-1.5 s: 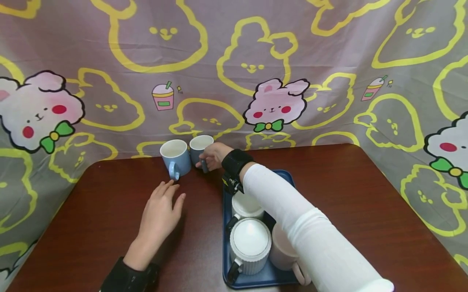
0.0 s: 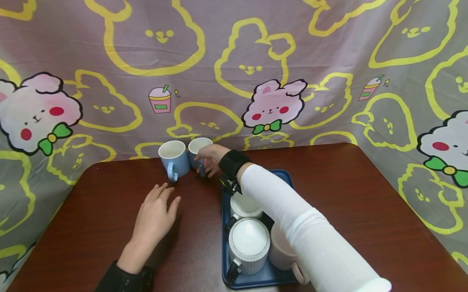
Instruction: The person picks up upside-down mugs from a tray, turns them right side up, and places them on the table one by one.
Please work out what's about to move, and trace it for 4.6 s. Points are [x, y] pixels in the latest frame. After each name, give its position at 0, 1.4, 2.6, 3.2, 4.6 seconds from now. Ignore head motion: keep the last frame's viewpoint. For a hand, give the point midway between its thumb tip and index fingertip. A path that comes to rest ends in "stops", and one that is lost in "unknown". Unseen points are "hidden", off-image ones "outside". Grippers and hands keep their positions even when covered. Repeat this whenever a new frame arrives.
left hand: [169, 192] [184, 177] [199, 171] [206, 170] [217, 166]
right hand: [189, 159] [201, 157] [233, 151] [250, 154] [275, 178]

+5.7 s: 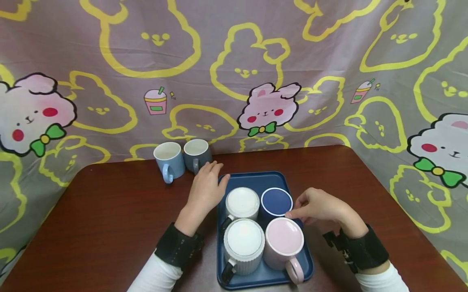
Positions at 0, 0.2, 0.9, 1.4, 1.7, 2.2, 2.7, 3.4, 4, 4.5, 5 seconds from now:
navy blue mug: [276, 206] [276, 206] [275, 205] [277, 199] [277, 192] [275, 179] [269, 163] [268, 147] [269, 137] [268, 132] [266, 128]
right hand: [277, 215] [279, 217] [277, 216] [279, 205] [279, 198] [276, 185] [272, 173] [270, 161] [271, 154] [267, 150] [264, 148]

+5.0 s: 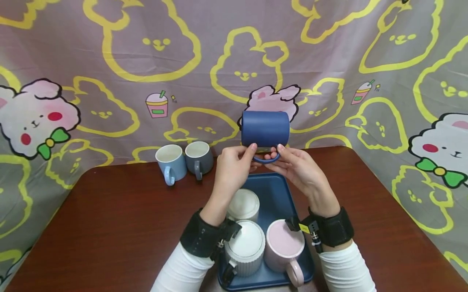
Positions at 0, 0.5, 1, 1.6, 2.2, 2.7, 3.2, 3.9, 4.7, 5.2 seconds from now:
navy blue mug: [265, 130] [264, 129] [263, 127] [260, 128] [258, 129] [252, 130] [249, 133] [241, 139] [234, 147] [231, 149]
left hand: [247, 149] [244, 145] [241, 143] [242, 144] [238, 142] [236, 138] [234, 136] [229, 137] [221, 143] [219, 146]
right hand: [263, 150] [260, 152] [257, 150] [256, 150] [254, 152] [257, 154] [274, 155] [284, 166] [292, 171] [300, 176]

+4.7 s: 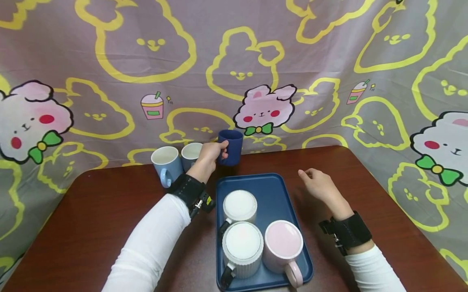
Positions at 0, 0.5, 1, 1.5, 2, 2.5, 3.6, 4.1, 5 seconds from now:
navy blue mug: [230, 148] [227, 150] [224, 151] [222, 153] stops
left hand: [218, 144] [216, 147] [215, 151] [214, 153] [212, 155] [212, 158] stops
right hand: [289, 171] [297, 176] [302, 179] [304, 180] [307, 180] [311, 181] [320, 186] stops

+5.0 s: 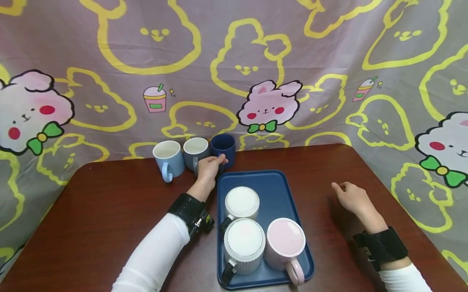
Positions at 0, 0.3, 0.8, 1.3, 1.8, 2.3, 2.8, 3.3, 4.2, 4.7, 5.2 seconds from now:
left hand: [216, 157] [214, 157] [206, 159] [207, 165] [208, 176] [213, 190] [213, 206] [219, 220] [219, 220] [217, 213] [214, 209]
right hand: [322, 184] [318, 182] [306, 177] [298, 174] [290, 174] [284, 174] [278, 173] [271, 172] [262, 173] [258, 171] [258, 170]

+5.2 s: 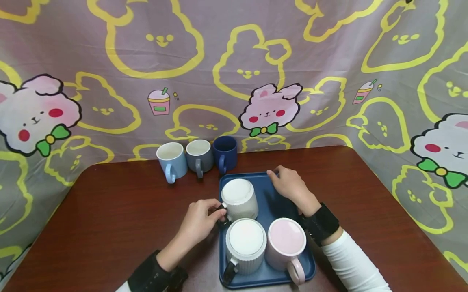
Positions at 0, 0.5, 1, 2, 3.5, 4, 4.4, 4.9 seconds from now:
white ribbed mug with black handle: [240, 200] [238, 185] [236, 166] [241, 140] [250, 126] [249, 125] stops
left hand: [216, 209] [215, 194] [216, 178] [223, 157] [231, 143] [231, 142] [232, 144] [235, 144]
right hand: [259, 171] [256, 169] [256, 169] [247, 166] [242, 151] [243, 147] [246, 144] [250, 141]

